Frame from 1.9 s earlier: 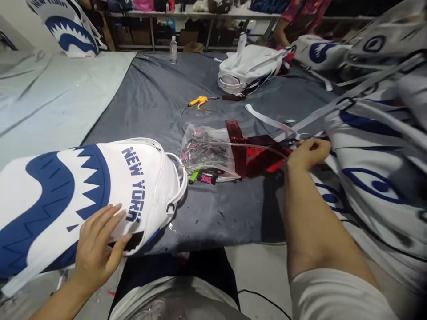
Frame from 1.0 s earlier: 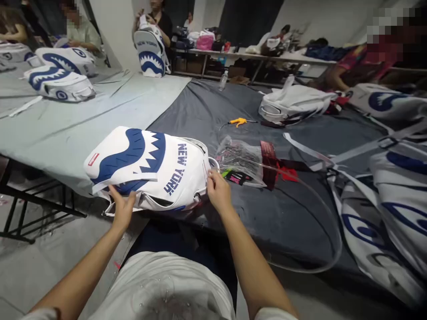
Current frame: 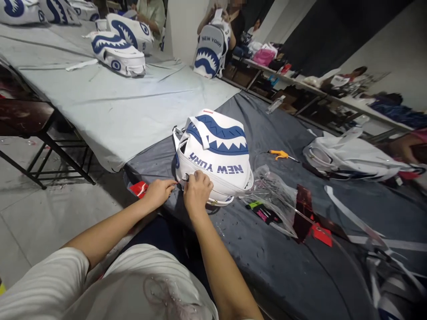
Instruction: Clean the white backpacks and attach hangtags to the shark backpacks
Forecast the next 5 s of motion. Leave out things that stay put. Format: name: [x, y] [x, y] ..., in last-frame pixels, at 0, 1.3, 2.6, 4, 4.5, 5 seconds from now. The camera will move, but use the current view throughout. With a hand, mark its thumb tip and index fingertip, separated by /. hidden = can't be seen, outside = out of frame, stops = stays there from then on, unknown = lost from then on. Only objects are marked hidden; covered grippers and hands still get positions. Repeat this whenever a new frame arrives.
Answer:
red hangtag set: [138, 189] [184, 205] [194, 217] hidden hidden hidden
left hand: [173, 184]/[177, 182] [178, 209]/[179, 197] [192, 205]/[200, 204] unknown
right hand: [190, 181]/[187, 177] [217, 192]/[219, 196] [205, 197]/[201, 198] [186, 219]/[192, 220] unknown

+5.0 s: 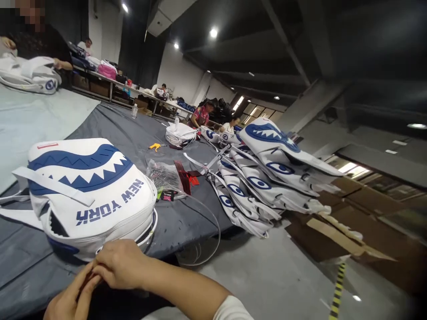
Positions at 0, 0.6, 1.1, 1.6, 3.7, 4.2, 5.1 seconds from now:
red hangtag set: hidden hidden hidden hidden [189, 188] [212, 209] [234, 218]
left hand: [90, 278]/[95, 270] [101, 272]/[99, 267] [95, 275]/[90, 270] [99, 275]/[96, 269] unknown
right hand: [90, 275]/[98, 268] [99, 265]/[97, 254] [95, 264]/[95, 255] [100, 259]/[97, 254] [189, 174]/[188, 175] [203, 187]/[200, 187] [239, 214]/[232, 216]

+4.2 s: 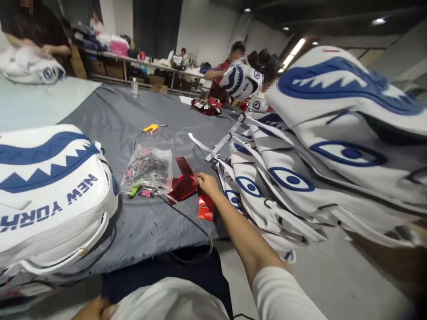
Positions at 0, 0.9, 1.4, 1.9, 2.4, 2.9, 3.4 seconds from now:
red hangtag set: [206, 204] [227, 223] [227, 235] [217, 226] [219, 230] [228, 230] [229, 238]
left hand: [134, 257]/[129, 250] [199, 186]/[191, 175] [231, 213]/[231, 216] [237, 215]/[240, 218] [236, 218]/[239, 222] [244, 220]/[242, 223] [236, 217]/[235, 215]
right hand: [198, 176]/[195, 175] [236, 220]/[228, 219] [255, 235]/[256, 228] [263, 242]/[261, 235] [254, 228]/[249, 224] [261, 229]/[255, 229] [270, 228]/[269, 231]

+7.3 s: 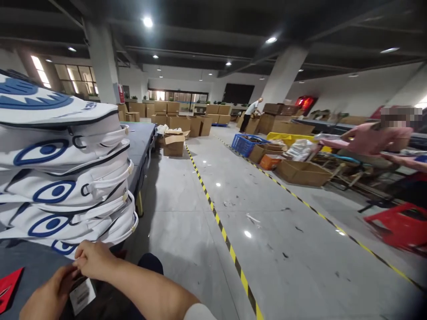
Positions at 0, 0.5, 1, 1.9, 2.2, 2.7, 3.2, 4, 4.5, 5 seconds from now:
red hangtag set: [83, 296] [88, 294] [93, 283] [89, 285] [88, 285] [80, 298] [80, 297] hidden hidden [89, 275]
red hangtag set: hidden hidden hidden hidden hidden hidden hidden outside [49, 278] [54, 274]
right hand: [74, 267]/[79, 260] [82, 259]/[79, 260] [82, 256]/[84, 256] [78, 257]/[81, 257] [78, 257]/[81, 256] [76, 258]/[78, 256] [75, 259]/[78, 255] outside [59, 258]/[55, 264] [76, 228]/[72, 219]

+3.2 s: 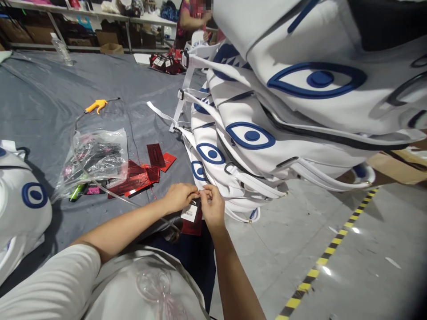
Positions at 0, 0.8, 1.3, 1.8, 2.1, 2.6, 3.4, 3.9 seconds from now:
red hangtag set: [191, 217] hidden hidden [201, 212] stops
red hangtag set: hidden [148, 174] [188, 185] [191, 187] [193, 188] [199, 188] [213, 195] [211, 185]
left hand: [198, 195]/[197, 198] [152, 165]/[148, 167] [166, 166]/[157, 152] [197, 167]/[207, 159] [202, 166]/[213, 164] [223, 175]/[223, 175] [211, 190]/[219, 181] [212, 172]/[217, 172]
right hand: [202, 191]/[203, 188] [154, 167]/[150, 167] [199, 181]/[193, 181] [221, 173]/[223, 162] [228, 176]/[232, 166] [246, 179]/[242, 178] [257, 172]/[253, 172] [244, 174]/[233, 170]

